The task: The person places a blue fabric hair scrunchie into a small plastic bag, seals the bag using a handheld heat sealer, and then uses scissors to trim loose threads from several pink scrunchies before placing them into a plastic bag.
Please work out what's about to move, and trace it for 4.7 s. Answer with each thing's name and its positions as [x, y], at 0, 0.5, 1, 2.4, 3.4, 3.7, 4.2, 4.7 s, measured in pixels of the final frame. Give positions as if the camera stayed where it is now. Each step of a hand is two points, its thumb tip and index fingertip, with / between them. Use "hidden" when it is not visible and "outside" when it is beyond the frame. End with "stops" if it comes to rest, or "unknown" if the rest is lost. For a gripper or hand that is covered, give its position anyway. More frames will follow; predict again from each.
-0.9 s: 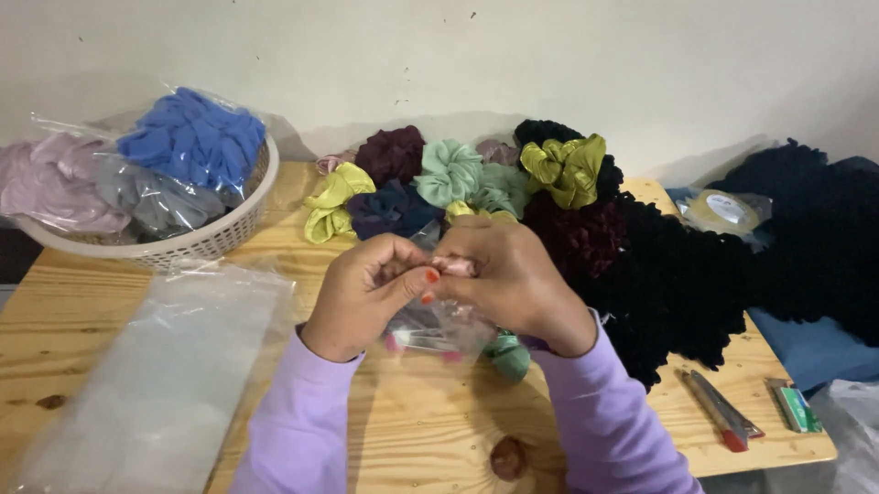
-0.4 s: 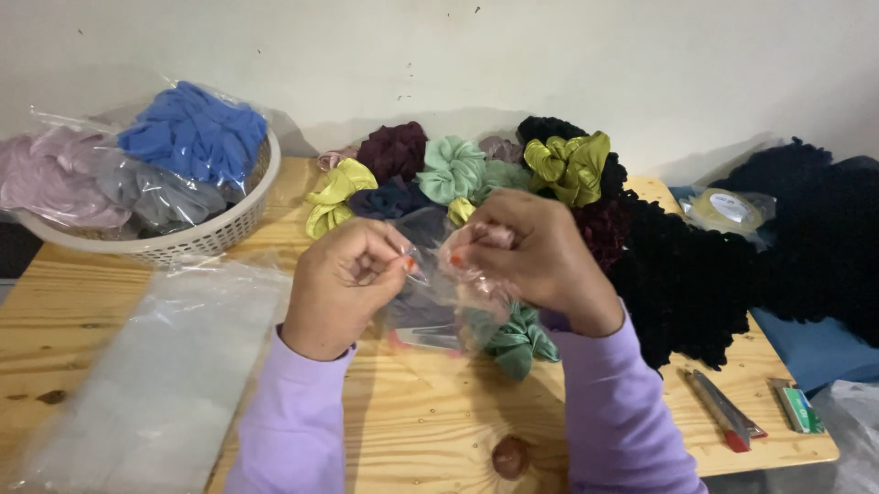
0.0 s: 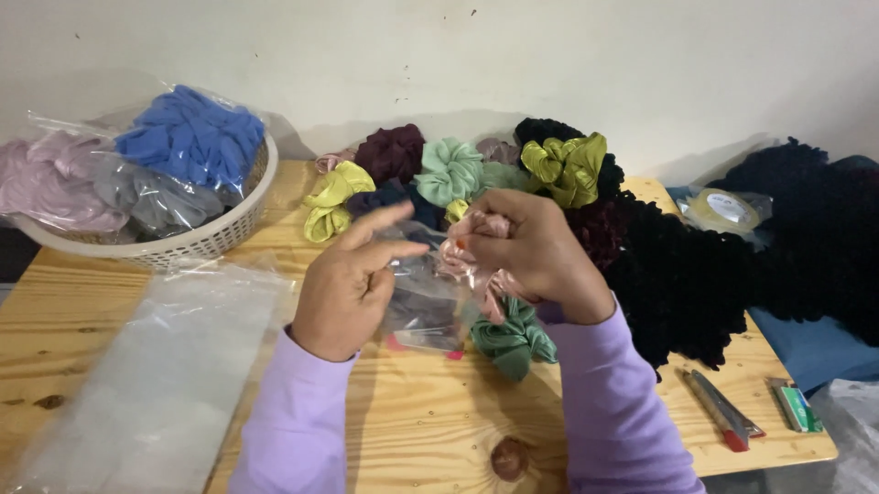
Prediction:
pink satin scrunchie: [477, 258] [494, 207] [413, 248] [429, 238] [396, 220] [346, 240] [350, 232] [364, 251]
small clear plastic bag: [426, 288] [438, 294] [420, 301] [395, 194] [360, 191] [330, 218] [367, 241] [385, 242]
left hand: [381, 271]/[425, 253] [395, 272]/[409, 244] [394, 269]/[403, 220] [403, 238]/[379, 197] [299, 244]/[322, 178] [285, 204]/[328, 198] [328, 201]/[374, 174] [298, 218]/[356, 178]
right hand: [460, 254]/[453, 232] [457, 250]/[534, 143] [441, 273]/[411, 251] [449, 215]/[463, 196] [428, 240]/[420, 216] [377, 277]/[366, 248] [351, 310]/[353, 248] [351, 289]/[371, 234]

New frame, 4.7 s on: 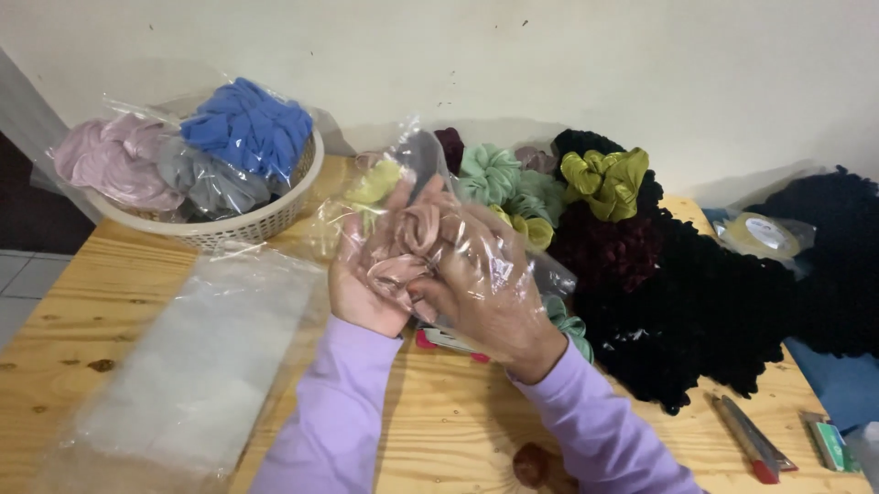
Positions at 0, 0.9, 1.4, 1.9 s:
pink satin scrunchie: [412, 247] [430, 241] [434, 235] [419, 222]
small clear plastic bag: [433, 240] [453, 255] [462, 256] [434, 239]
left hand: [351, 210]/[408, 177] [360, 218]/[446, 187] [421, 228]/[441, 234] [376, 215]/[396, 205]
right hand: [399, 282]/[424, 231] [421, 277]/[445, 198] [425, 277]/[438, 207] [417, 291]/[435, 210]

